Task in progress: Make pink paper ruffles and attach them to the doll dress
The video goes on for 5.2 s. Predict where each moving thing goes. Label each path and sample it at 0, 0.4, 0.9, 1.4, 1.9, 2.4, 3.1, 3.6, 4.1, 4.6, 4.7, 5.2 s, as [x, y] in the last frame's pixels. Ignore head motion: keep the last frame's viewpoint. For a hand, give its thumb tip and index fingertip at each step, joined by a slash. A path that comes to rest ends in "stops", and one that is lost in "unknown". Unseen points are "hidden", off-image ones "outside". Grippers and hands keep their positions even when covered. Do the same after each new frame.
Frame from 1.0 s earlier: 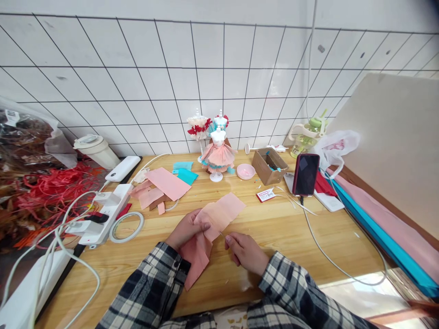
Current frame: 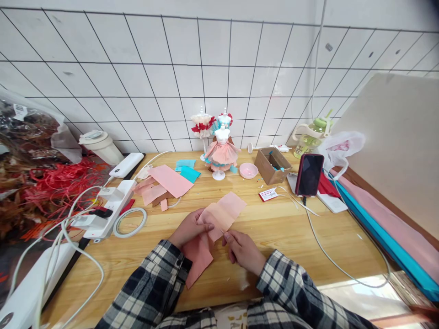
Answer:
right hand: [224, 233]/[223, 246] [223, 232]/[224, 245] [224, 233]/[224, 245] [223, 232]/[223, 245] [222, 229]/[221, 241] [221, 227]/[224, 243] [221, 226]/[224, 242] [222, 225]/[226, 239] [218, 220]/[219, 229] [217, 220]/[220, 232] stops

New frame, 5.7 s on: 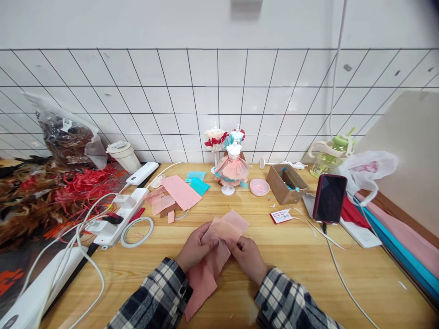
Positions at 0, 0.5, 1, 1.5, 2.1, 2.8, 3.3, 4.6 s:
right hand: [226, 239]/[228, 254] [225, 240]/[228, 257] [226, 239]/[229, 256] [227, 238]/[228, 257] [225, 240]/[227, 256] [225, 242]/[225, 253] [225, 242]/[221, 244] [222, 241]/[219, 245]

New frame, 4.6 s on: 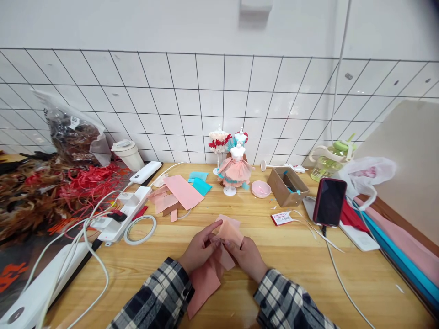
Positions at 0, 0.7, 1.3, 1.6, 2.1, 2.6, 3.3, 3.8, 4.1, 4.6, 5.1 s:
small pink paper strip: [230, 231] [230, 232] [231, 234] [226, 228] [226, 228] [226, 228] [233, 224] [230, 235] [228, 241] [226, 234] [225, 233]
large pink paper sheet: [205, 281] [206, 281] [205, 284] [196, 286] [184, 258] [171, 198] stops
black thread snips: hidden hidden hidden [238, 259] [236, 235] [253, 223] [272, 223] stops
left hand: [222, 241]/[222, 222] [221, 243]/[222, 223] [222, 246]/[225, 225] [206, 247]/[207, 230] [177, 250]/[181, 233] [198, 214]/[197, 202] [229, 217]/[233, 217] [220, 232]/[229, 231] [210, 237]/[220, 239] [219, 261]/[220, 243] [215, 250]/[215, 243]
right hand: [224, 240]/[221, 245] [224, 241]/[220, 246] [226, 240]/[224, 254] [237, 258]/[234, 262] [240, 241]/[230, 234] [246, 229]/[242, 218] [242, 234]/[251, 207] [234, 249]/[230, 227] [244, 234]/[236, 231] [236, 246]/[230, 240] [238, 241]/[238, 244]

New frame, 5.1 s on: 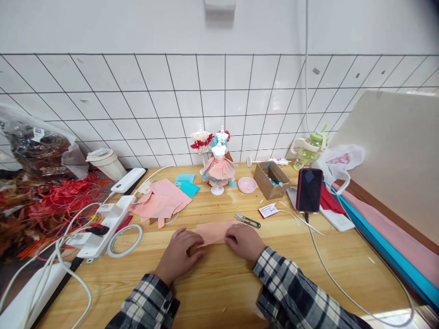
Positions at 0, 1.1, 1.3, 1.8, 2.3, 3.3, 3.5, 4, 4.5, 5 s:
small pink paper strip: [214, 233] [213, 231] [216, 230] [218, 230] [219, 228] [217, 227] [217, 227] [219, 227] [217, 230] [204, 234]
left hand: [204, 251]/[204, 244] [228, 274]/[227, 239] [229, 275]/[229, 241] [231, 276]/[230, 240] [234, 271]/[232, 239] [233, 268]/[231, 238] [232, 268]/[231, 237] [234, 270]/[231, 239] [204, 263]/[202, 236] [197, 245]/[201, 244]
right hand: [227, 239]/[228, 242] [229, 238]/[228, 233] [235, 235]/[234, 231] [238, 233]/[238, 230] [238, 230]/[239, 228] [236, 247]/[229, 231] [236, 252]/[230, 234] [236, 257]/[230, 234] [234, 259]/[227, 237] [208, 249]/[205, 242]

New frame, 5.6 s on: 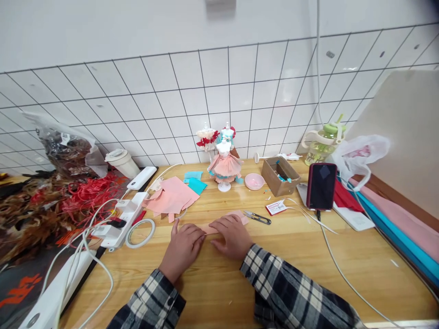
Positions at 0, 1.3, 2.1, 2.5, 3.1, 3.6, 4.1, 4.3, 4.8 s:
small pink paper strip: [214, 227] [237, 249] [187, 263] [177, 264] [184, 253] [185, 258] [191, 263] [193, 268] [192, 270]
mini mannequin with pink and blue dress: [224, 165] [212, 190] [197, 231] [198, 235] [199, 241] [196, 246] [193, 251] [188, 259] [198, 259]
left hand: [202, 236]/[206, 240] [216, 178]/[207, 167] [194, 235]/[203, 196] unknown
right hand: [212, 241]/[210, 230] [244, 246]/[238, 247] [212, 252]/[202, 262] [191, 262]/[177, 269] [202, 246]/[186, 242] [201, 251]/[185, 250] [208, 260]/[207, 261] [209, 257]/[206, 257] [204, 292]/[201, 281]

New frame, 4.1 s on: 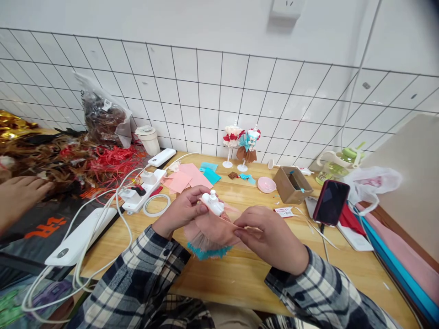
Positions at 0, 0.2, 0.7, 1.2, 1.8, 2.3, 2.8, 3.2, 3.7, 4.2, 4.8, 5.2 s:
small pink paper strip: [221, 229] [224, 233] [223, 234] [235, 227] [232, 217] [235, 218] [236, 218] [239, 220] [242, 218] [235, 224] [239, 226] [236, 230]
mini mannequin with pink and blue dress: [211, 226] [208, 231] [213, 234] [218, 231] [232, 228] [234, 227] [239, 227] [242, 229] [233, 223] [220, 230] [215, 240] [215, 238]
left hand: [209, 209]/[213, 197] [207, 211]/[214, 203] [217, 208]/[220, 204] [219, 206]/[223, 200] [235, 225]/[231, 195] [242, 240]/[236, 201] [237, 229]/[237, 199] [238, 220]/[242, 193] [230, 197]/[234, 188] [222, 194]/[226, 191] [228, 192]/[238, 200] [239, 198]/[243, 200]
right hand: [236, 230]/[234, 231] [241, 226]/[236, 226] [245, 244]/[237, 240] [244, 235]/[240, 208] [244, 207]/[243, 208] [242, 206]/[242, 206] [240, 208]/[245, 197] [242, 206]/[249, 195] [253, 217]/[256, 210] [245, 214]/[243, 216] [232, 205]/[231, 191] [233, 212]/[228, 201]

